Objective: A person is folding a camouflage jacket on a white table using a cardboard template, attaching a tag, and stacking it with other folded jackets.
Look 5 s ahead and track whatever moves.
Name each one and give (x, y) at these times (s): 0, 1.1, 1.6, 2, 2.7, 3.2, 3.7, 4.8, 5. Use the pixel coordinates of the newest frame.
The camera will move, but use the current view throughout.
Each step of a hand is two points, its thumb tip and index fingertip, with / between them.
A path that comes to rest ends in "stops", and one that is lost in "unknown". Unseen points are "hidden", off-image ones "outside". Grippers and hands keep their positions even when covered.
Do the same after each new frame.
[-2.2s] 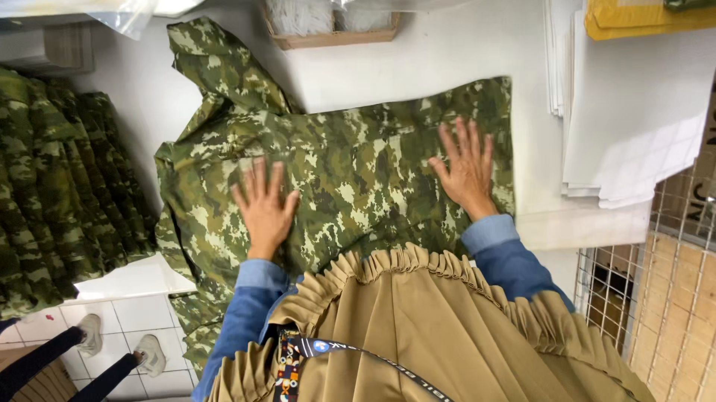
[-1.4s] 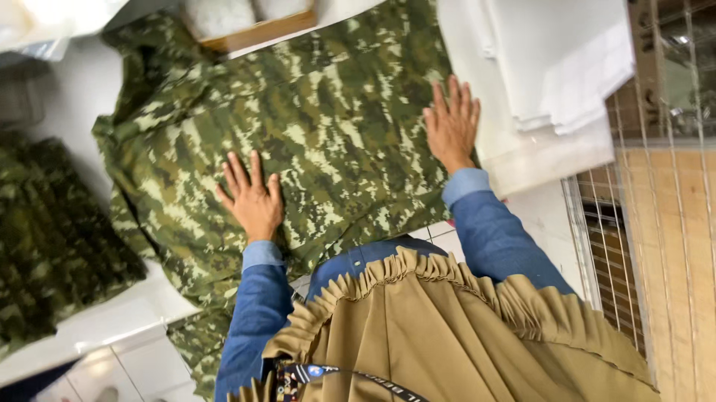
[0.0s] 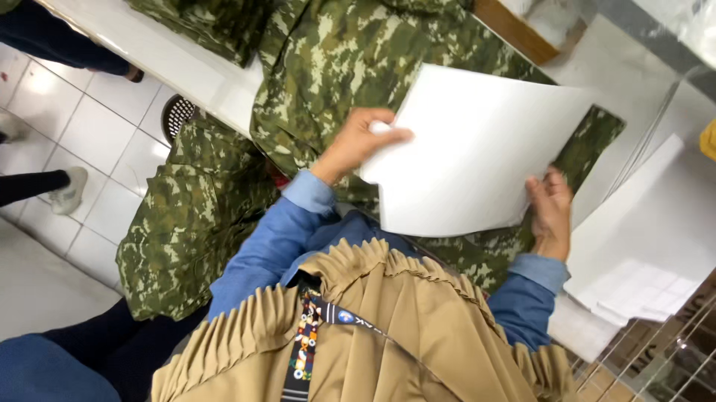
camouflage jacket: (375, 84) (375, 84) (375, 84) (375, 84) (375, 84) (375, 84) (375, 84) (414, 21) (391, 13)
white cardboard sheet: (475, 151) (365, 85) (361, 96) (364, 91) (358, 96) (351, 88) (347, 85) (293, 92) (293, 92)
left hand: (419, 141)/(408, 136) (259, 69)/(259, 68) (278, 65)/(268, 44) (274, 53)/(277, 59) (270, 2)/(274, 26) (341, 77)/(333, 50) (355, 91)/(335, 54) (364, 112)/(355, 61) (363, 107)/(354, 69)
right hand: (531, 175)/(539, 163) (405, 119)/(413, 117) (408, 145)/(404, 152) (404, 140)/(408, 138) (397, 149)/(406, 157) (394, 133)/(407, 139) (395, 134)/(419, 123) outside (500, 95)/(477, 83)

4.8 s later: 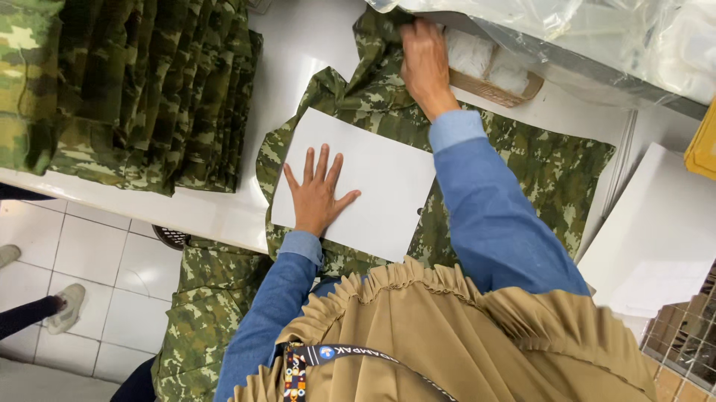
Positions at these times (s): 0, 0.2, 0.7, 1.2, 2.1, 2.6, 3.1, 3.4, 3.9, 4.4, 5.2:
camouflage jacket: (439, 201) (432, 205) (433, 202) (412, 210) (415, 222) (417, 215) (414, 208) (414, 211) (418, 207) (411, 205) (411, 199)
left hand: (361, 198)/(342, 157) (360, 197)/(340, 159) (361, 199)/(342, 162) (321, 175)/(317, 191) (387, 191)/(390, 166) (396, 195)/(413, 175) (390, 202)/(393, 188) (389, 200)/(395, 193) (389, 198)/(384, 179) (350, 203)/(339, 164) (349, 217)/(345, 212)
right hand: (422, 53)/(401, 29) (504, 191)/(480, 185) (375, 212)/(384, 183) (338, 255)/(347, 251) (376, 228)/(376, 211) (560, 210)/(557, 221) (544, 197)/(543, 203) (555, 229)/(586, 236) (452, 185)/(471, 157) (483, 277)/(491, 273) (520, 233)/(540, 227)

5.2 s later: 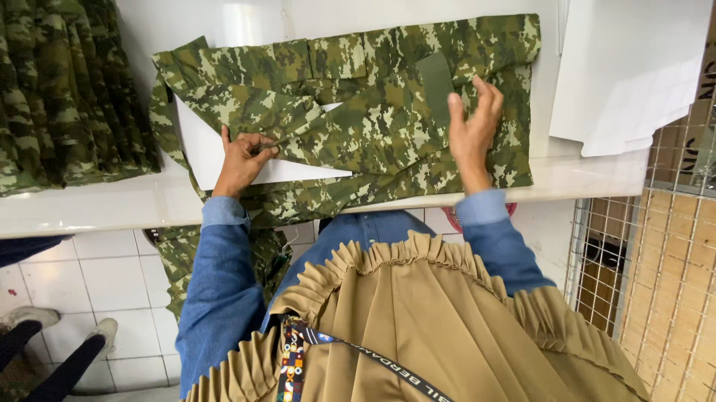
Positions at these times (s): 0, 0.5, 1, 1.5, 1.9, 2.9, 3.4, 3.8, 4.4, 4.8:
camouflage jacket: (358, 117) (359, 125) (366, 113) (364, 103) (364, 103) (364, 103) (364, 103) (369, 102) (347, 94) (339, 93)
white cardboard sheet: (207, 151) (207, 151) (207, 151) (207, 151) (207, 151) (207, 151) (207, 151) (256, 147) (246, 139) (261, 142)
left hand: (282, 152)/(278, 149) (250, 131)/(245, 144) (312, 189)/(252, 178) (315, 189)/(250, 179) (287, 175)/(240, 161) (212, 105)/(196, 81) (215, 104)/(143, 78) (221, 101)/(150, 74) (146, 101)/(137, 86) (188, 98)/(149, 90)
right hand: (457, 97)/(477, 82) (429, 73)/(447, 50) (302, 180)/(271, 162) (290, 169)/(260, 145) (292, 175)/(264, 147) (214, 75)/(195, 44) (361, 132)/(363, 107) (353, 157)/(351, 142) (358, 152)/(356, 127) (355, 159)/(353, 130)

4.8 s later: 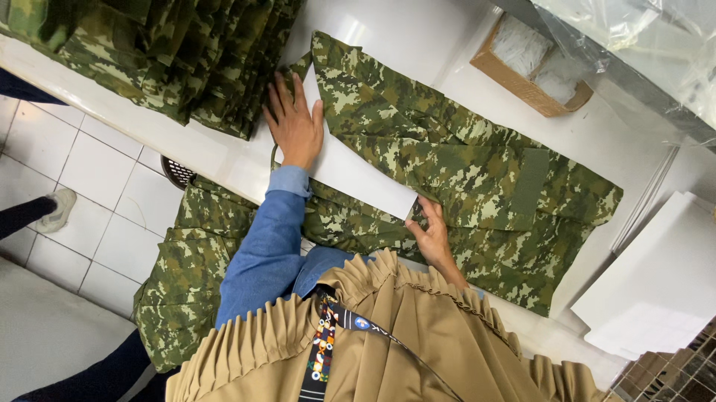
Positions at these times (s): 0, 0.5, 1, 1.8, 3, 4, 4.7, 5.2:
camouflage jacket: (431, 168) (430, 182) (430, 182) (430, 182) (426, 163) (437, 191) (432, 191) (427, 172)
white cardboard sheet: (347, 168) (351, 180) (306, 129) stops
left hand: (320, 103)/(293, 76) (331, 122)/(322, 116) (337, 120)/(326, 132) (324, 169)/(337, 140) (309, 161)/(310, 156) (383, 201)/(382, 195) (383, 197)/(386, 170) (393, 203)/(392, 172)
right hand: (410, 226)/(421, 200) (414, 244)/(416, 216) (367, 137)/(367, 99) (359, 314)/(360, 302) (387, 206)/(406, 202) (500, 275)/(514, 281) (515, 166)/(520, 160) (539, 93)/(525, 88)

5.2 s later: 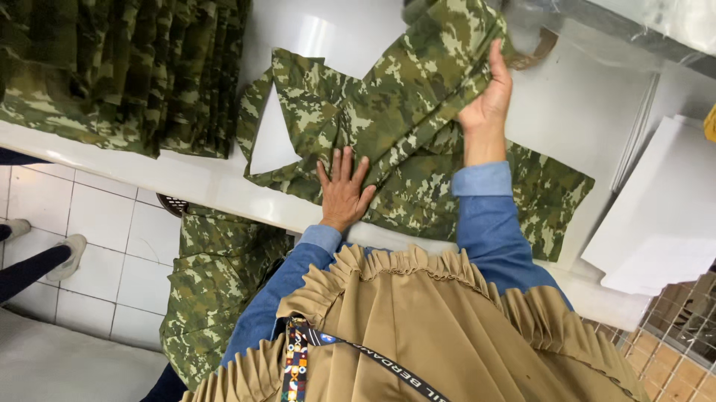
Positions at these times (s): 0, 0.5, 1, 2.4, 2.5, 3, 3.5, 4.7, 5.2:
camouflage jacket: (403, 151) (412, 157) (415, 157) (408, 128) (409, 125) (424, 149) (431, 163) (398, 158) (397, 152)
left hand: (377, 189)/(369, 158) (379, 173)/(373, 153) (348, 135)/(345, 152) (292, 122)/(283, 125) (290, 130)/(285, 134) (312, 139)/(295, 120) (316, 144)/(304, 143) stops
right hand: (494, 46)/(481, 43) (552, 213)/(532, 202) (513, 219)/(519, 221) (308, 100)/(318, 100) (313, 113)/(322, 113) (316, 140)/(325, 139) (325, 130)/(326, 124) (515, 19)/(505, 12) (515, 19)/(523, 8)

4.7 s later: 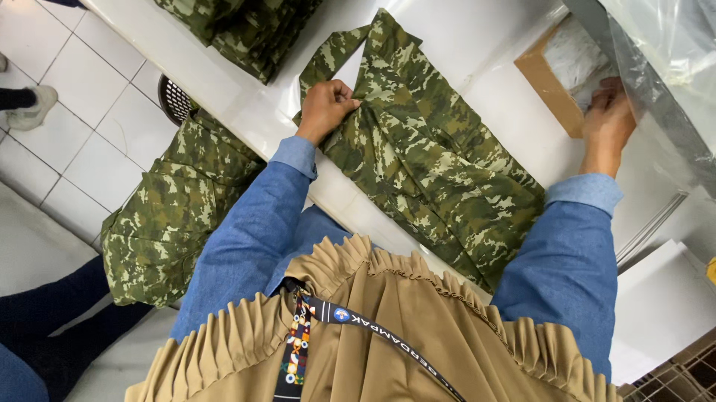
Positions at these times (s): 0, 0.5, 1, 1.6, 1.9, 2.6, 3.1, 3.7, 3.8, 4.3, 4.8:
small clear plastic clip: hidden hidden (351, 102) (351, 99) (351, 93) (353, 95) (359, 102) (370, 91) stops
left hand: (363, 107)/(352, 108) (364, 106)/(354, 105) (357, 109)/(359, 96) (351, 109)/(354, 96) (349, 107)/(346, 93) (348, 107)/(346, 94) (352, 107)/(349, 95) (343, 110)/(340, 78) (361, 121)/(355, 88) (426, 223)/(443, 177) (431, 204)/(458, 187)
right hand: (608, 87)/(602, 75) (608, 87)/(619, 81) (352, 116)/(354, 114) (348, 98)/(360, 98) (357, 89)/(363, 90) (360, 96)/(360, 96) (367, 96)/(362, 101) (397, 71)/(409, 34) (459, 138)/(485, 112) (498, 252)/(534, 267) (538, 252)/(546, 257)

